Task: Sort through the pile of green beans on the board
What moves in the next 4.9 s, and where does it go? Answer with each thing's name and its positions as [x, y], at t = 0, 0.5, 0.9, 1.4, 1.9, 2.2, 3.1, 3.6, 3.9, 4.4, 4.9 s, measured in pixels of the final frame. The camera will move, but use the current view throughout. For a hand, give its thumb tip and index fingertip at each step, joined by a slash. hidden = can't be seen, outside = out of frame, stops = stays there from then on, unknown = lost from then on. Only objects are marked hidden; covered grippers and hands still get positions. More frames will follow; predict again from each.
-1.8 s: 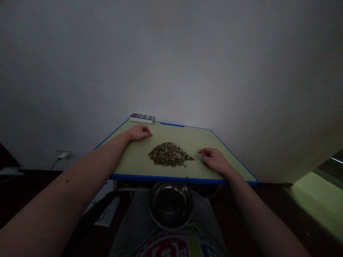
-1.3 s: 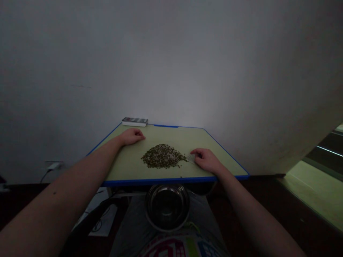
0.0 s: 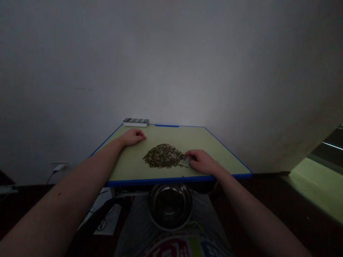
clear plastic scraper: [185, 161] [184, 163] [181, 170] [179, 172] [181, 166] [178, 163] [170, 170] [175, 175] [196, 153] [194, 148] [188, 152]
right hand: [192, 161]/[183, 158] [191, 165]/[182, 161] [189, 169]/[180, 166] [186, 174]/[176, 170] [188, 166]/[179, 162] [184, 164]/[176, 160] [178, 169]/[168, 167] [185, 174]/[173, 169] [200, 156]/[198, 150] [199, 150]/[195, 144] [193, 152]/[189, 147]

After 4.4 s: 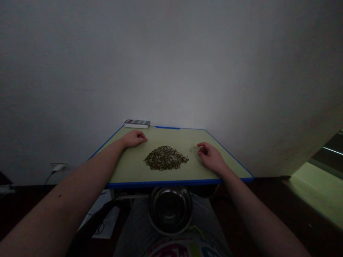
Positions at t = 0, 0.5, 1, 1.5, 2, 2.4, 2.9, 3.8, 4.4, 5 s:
clear plastic scraper: [195, 151] [189, 154] [194, 156] [197, 158] [194, 160] [191, 162] [187, 168] [183, 177] [198, 159] [196, 160]
right hand: [200, 153]/[197, 147] [194, 154]/[190, 149] [200, 157]/[196, 151] [203, 158]/[200, 155] [201, 161]/[195, 157] [197, 163]/[190, 158] [193, 167]/[187, 162] [190, 178]/[184, 172] [201, 160]/[198, 154] [202, 161]/[198, 156]

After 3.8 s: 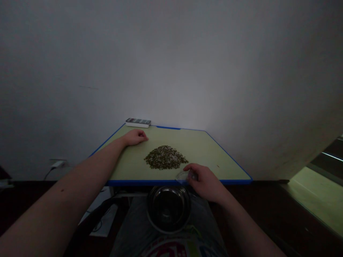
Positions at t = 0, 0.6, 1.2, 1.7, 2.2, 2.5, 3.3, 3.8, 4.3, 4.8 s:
clear plastic scraper: [183, 177] [198, 159] [196, 160] [196, 154] [195, 150] [192, 152] [191, 158] stops
right hand: [190, 178]/[184, 171] [201, 161]/[199, 155] [202, 162]/[198, 156] [201, 157]/[197, 152] [199, 152]/[196, 146] [197, 153]/[192, 149] [198, 158]/[192, 156] stops

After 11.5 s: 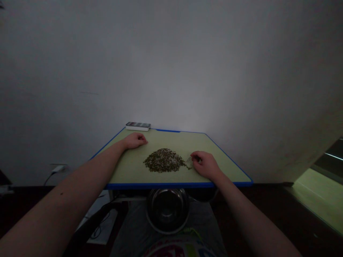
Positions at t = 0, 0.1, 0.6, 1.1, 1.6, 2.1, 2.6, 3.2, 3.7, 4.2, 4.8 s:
clear plastic scraper: [190, 160] [189, 160] [188, 159] [193, 153] [190, 153] [191, 148] [191, 150] [195, 157] [195, 163] [193, 164] [190, 164]
right hand: [195, 160]/[190, 157] [194, 160]/[190, 157] [194, 159]/[189, 155] [196, 153]/[193, 149] [197, 155]/[191, 148] [196, 151]/[191, 144] [196, 153]/[192, 146] [202, 160]/[197, 152] [200, 165]/[194, 159] [196, 164]/[191, 159] [194, 165]/[187, 159]

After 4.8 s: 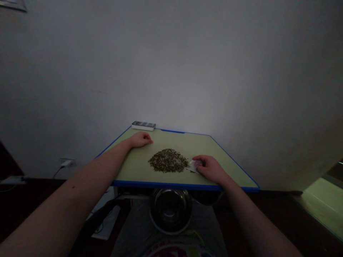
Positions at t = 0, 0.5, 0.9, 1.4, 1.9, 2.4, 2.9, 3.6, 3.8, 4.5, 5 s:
clear plastic scraper: [195, 166] [194, 168] [192, 171] [189, 174] [181, 176] [180, 176] [181, 175] [184, 175] [193, 161] [191, 155] [185, 154]
right hand: [199, 167]/[192, 160] [197, 169]/[190, 162] [198, 171]/[190, 164] [196, 173]/[188, 167] [189, 177]/[181, 169] [188, 177]/[179, 169] [189, 178]/[180, 169] [194, 179]/[184, 169] [198, 168]/[193, 160] [196, 155]/[193, 153] [190, 157]/[187, 154]

